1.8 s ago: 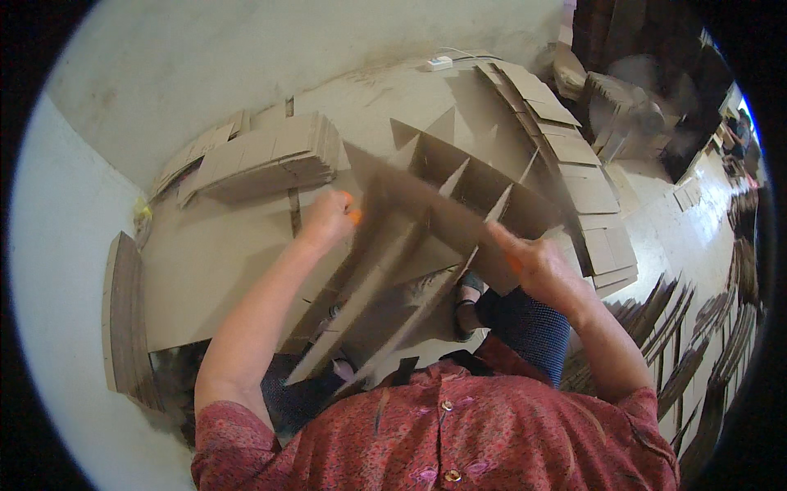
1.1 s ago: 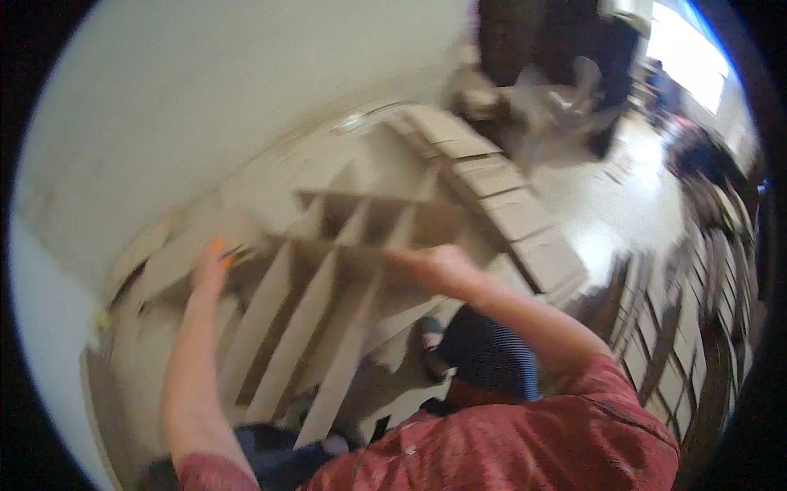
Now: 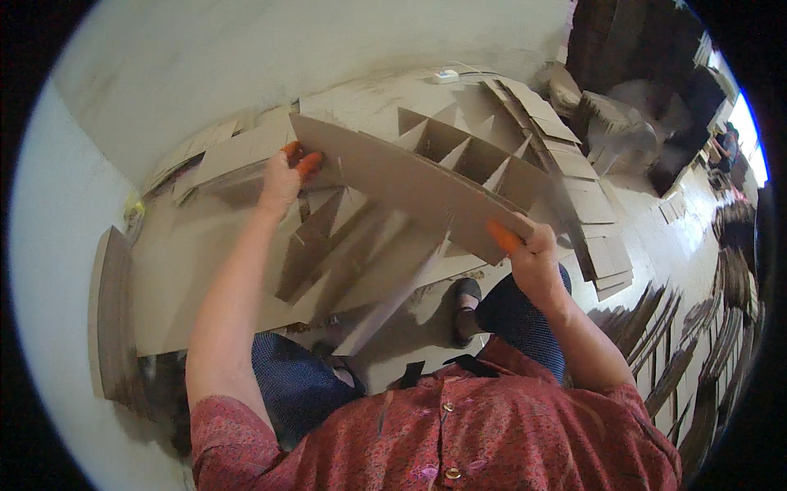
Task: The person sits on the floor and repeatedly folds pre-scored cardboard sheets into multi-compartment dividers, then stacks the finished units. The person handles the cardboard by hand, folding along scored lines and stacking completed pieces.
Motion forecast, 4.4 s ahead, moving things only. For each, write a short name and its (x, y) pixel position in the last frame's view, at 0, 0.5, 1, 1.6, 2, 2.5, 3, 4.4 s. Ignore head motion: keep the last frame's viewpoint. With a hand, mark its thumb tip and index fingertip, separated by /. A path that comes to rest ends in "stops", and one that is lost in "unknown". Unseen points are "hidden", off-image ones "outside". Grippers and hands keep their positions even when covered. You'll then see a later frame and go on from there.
cardboard divider grid: (424, 203) (424, 203) (413, 209) (424, 188) (462, 150) (462, 150) (462, 150) (515, 62)
short slotted cardboard strip: (406, 184) (404, 218) (413, 225) (423, 198) (422, 200) (422, 202) (422, 202) hidden
short slotted cardboard strip: (246, 150) (246, 150) (246, 150) (267, 140) (349, 170) (296, 255) (356, 269) hidden
left hand: (316, 152)/(313, 141) (325, 188)/(318, 181) (331, 195)/(326, 183) (304, 148)/(298, 142) (383, 221)/(396, 196) (297, 178)/(290, 162) (296, 210)/(298, 205) (393, 296)/(390, 274)
right hand: (499, 234)/(491, 224) (479, 266)/(482, 238) (481, 269)/(455, 230) (483, 239)/(464, 204) (463, 199)/(458, 195) (481, 270)/(474, 262) (464, 299)/(468, 268) (543, 221)/(545, 164)

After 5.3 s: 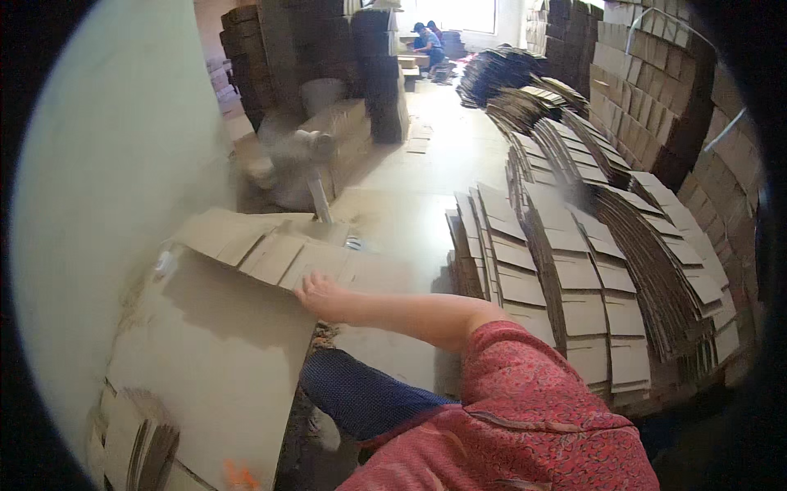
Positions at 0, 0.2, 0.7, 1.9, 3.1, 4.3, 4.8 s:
short slotted cardboard strip: (123, 436) (123, 436) (128, 436) (202, 466) (222, 449) (238, 474) (241, 473)
left hand: (260, 470)/(251, 464) (175, 456)/(159, 444) (133, 420)/(129, 416) outside unknown
right hand: (319, 306)/(301, 288) (305, 317)/(284, 295) (302, 440)/(295, 433) (272, 420)/(269, 424) (290, 421)/(291, 426) (293, 427)/(291, 432) (293, 427)/(292, 432)

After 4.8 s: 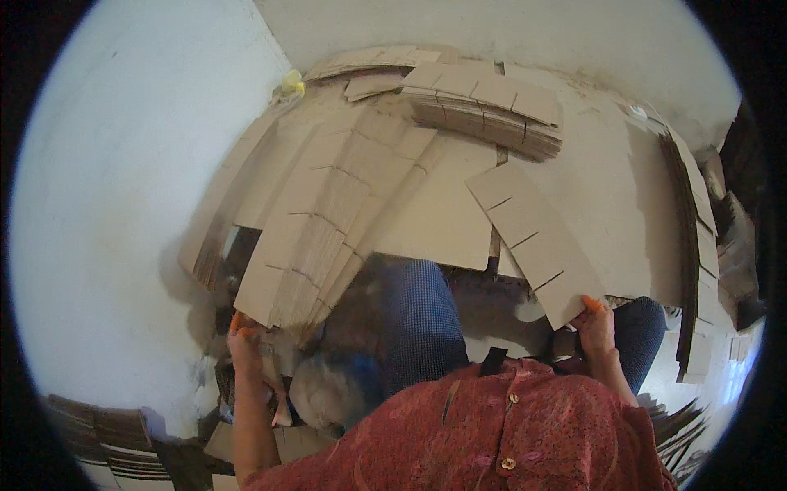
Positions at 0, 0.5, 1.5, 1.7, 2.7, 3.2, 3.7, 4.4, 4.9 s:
short slotted cardboard strip: (536, 245) (540, 246) (577, 251) (584, 250) (589, 243) (615, 217) (584, 223) (582, 231) (567, 220)
bundle of long cardboard strips: (326, 221) (329, 198) (466, 213) stops
long slotted cardboard strip: hidden hidden hidden hidden hidden (453, 170) (511, 317) (536, 314) (537, 327)
left hand: (241, 323)/(234, 306) (287, 192)/(279, 203) (344, 206)/(322, 178) (363, 230)/(351, 187) (521, 205)/(515, 195) (452, 177)/(440, 178) (571, 272)/(561, 268) (463, 197)/(446, 164) (398, 167)/(378, 173)
right hand: (588, 298)/(580, 296) (588, 304)/(580, 302) (612, 317)/(607, 321) (600, 319)/(601, 315) (592, 313)/(590, 310) (624, 318)/(622, 310) (619, 295)/(618, 291) (617, 279)/(629, 253) (600, 258)/(597, 251)

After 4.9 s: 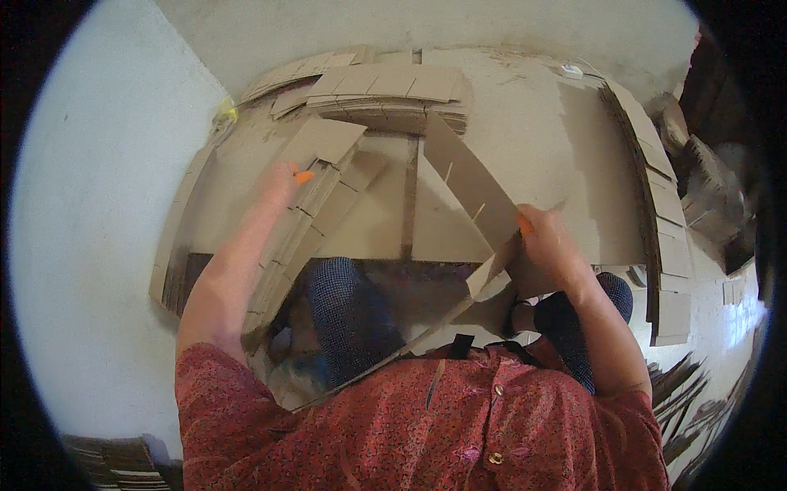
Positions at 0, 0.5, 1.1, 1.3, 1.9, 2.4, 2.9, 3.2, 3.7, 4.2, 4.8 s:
short slotted cardboard strip: (473, 190) (491, 186) (494, 209) (486, 201) (501, 210) (542, 172) (577, 126) (644, 194) stops
long slotted cardboard strip: (455, 307) (481, 301) (469, 318) (462, 314) (471, 322) (499, 291) (518, 247) stops
long slotted cardboard strip: (283, 196) (404, 287) (436, 286) (426, 292) (456, 287) (476, 257) (517, 209) (542, 218) stops
long slotted cardboard strip: hidden (297, 197) (297, 197) (284, 205) (384, 276) (450, 225) (493, 199) (497, 196) (484, 203) (466, 193) (484, 194)
short slotted cardboard strip: (384, 83) (384, 83) (384, 83) (384, 83) (384, 83) (384, 83) (381, 85) (466, 91) (592, 143) (582, 181) (568, 203)
left hand: (306, 172)/(290, 182) (453, 229)/(445, 227) (379, 192)/(360, 162) (330, 190)/(312, 172) (437, 218)/(428, 212) (428, 126)/(414, 91) (414, 89)/(409, 89) (480, 125)/(494, 107) (473, 204)/(472, 191) (440, 195)/(443, 187) (443, 200)/(444, 188)
right hand: (521, 224)/(517, 217) (539, 240)/(529, 216) (527, 236)/(524, 205) (517, 235)/(511, 199) (536, 249)/(524, 215) (568, 193)/(558, 173) (582, 143)/(591, 122) (579, 147)/(561, 137) (634, 230)/(633, 214) (621, 254)/(618, 246) (605, 270)/(604, 261)

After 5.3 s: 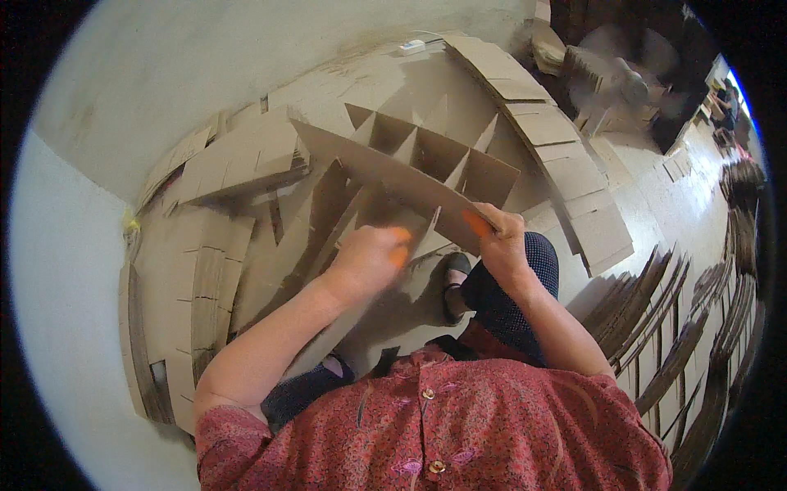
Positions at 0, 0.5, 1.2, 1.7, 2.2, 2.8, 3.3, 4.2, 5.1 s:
long slotted cardboard strip: (400, 264) (399, 271) (388, 277) (388, 277) (388, 277) (388, 277) (388, 277) (388, 277) (402, 252)
long slotted cardboard strip: (350, 221) (350, 221) (366, 226) (365, 230) (327, 239) stops
long slotted cardboard strip: (314, 215) (314, 215) (314, 215) (314, 215) (314, 203) (277, 233) stops
short slotted cardboard strip: (391, 182) (390, 177) (394, 175) (397, 185) (391, 184) (388, 162) (381, 165) (363, 171) (363, 171)
short slotted cardboard strip: (240, 160) (240, 160) (240, 160) (240, 160) (240, 160) (232, 158) (331, 158) (373, 187) (371, 193)
left hand: (401, 252)/(402, 235) (408, 251)/(407, 238) (375, 225)/(366, 219) (378, 229)/(362, 220) (320, 188)/(315, 185) (277, 173)/(264, 153) (359, 212)/(358, 178) (302, 170)/(301, 167) (396, 263)/(387, 259)
right hand: (469, 219)/(464, 210) (467, 215)/(464, 207) (488, 233)/(460, 188) (494, 245)/(460, 200) (487, 247)/(460, 199) (469, 198)/(438, 165) (420, 159)/(411, 159) (462, 222)/(457, 219) (460, 238)/(460, 227)

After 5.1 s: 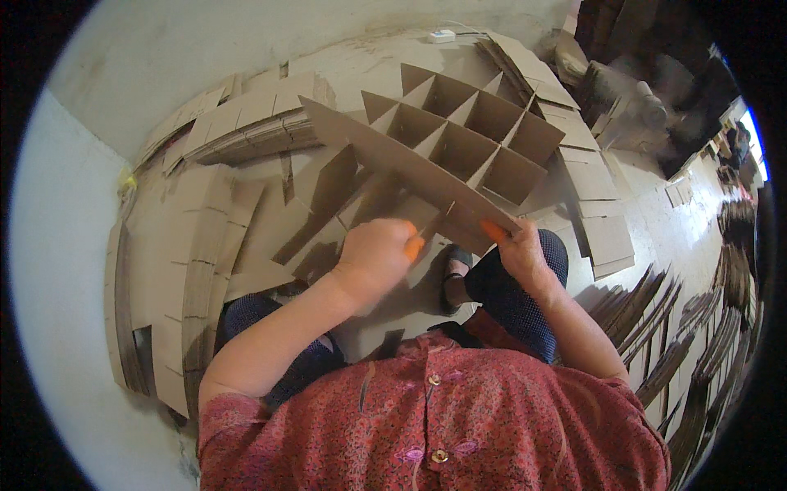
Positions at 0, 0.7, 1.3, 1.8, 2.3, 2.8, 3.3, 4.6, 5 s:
long slotted cardboard strip: (430, 233) (407, 236) (407, 236) (412, 232) (408, 227) stops
long slotted cardboard strip: (363, 209) (320, 228) (336, 226) stops
long slotted cardboard strip: (326, 196) (326, 196) (326, 196) (326, 196) (326, 196) (299, 212) (281, 219) stops
short slotted cardboard strip: (406, 169) (359, 189) (368, 182) (375, 186) (365, 179) (358, 180) (392, 174) (375, 159) (375, 159)
short slotted cardboard strip: (246, 113) (246, 113) (246, 113) (246, 113) (246, 113) (246, 113) (246, 113) (334, 177) (340, 181)
left hand: (419, 244)/(409, 239) (317, 233)/(311, 233) (337, 231)/(328, 225) (383, 256)/(379, 251) (295, 201)/(285, 194) (302, 205)/(300, 201) (288, 145)/(279, 132) (241, 156)/(240, 144) (253, 166)/(257, 158)
right hand: (483, 226)/(483, 216) (467, 220)/(443, 189) (479, 215)/(454, 182) (476, 221)/(451, 189) (412, 193)/(394, 148) (405, 189)/(366, 161) (419, 175)/(387, 153) (454, 211)/(444, 203) (448, 212)/(442, 206)

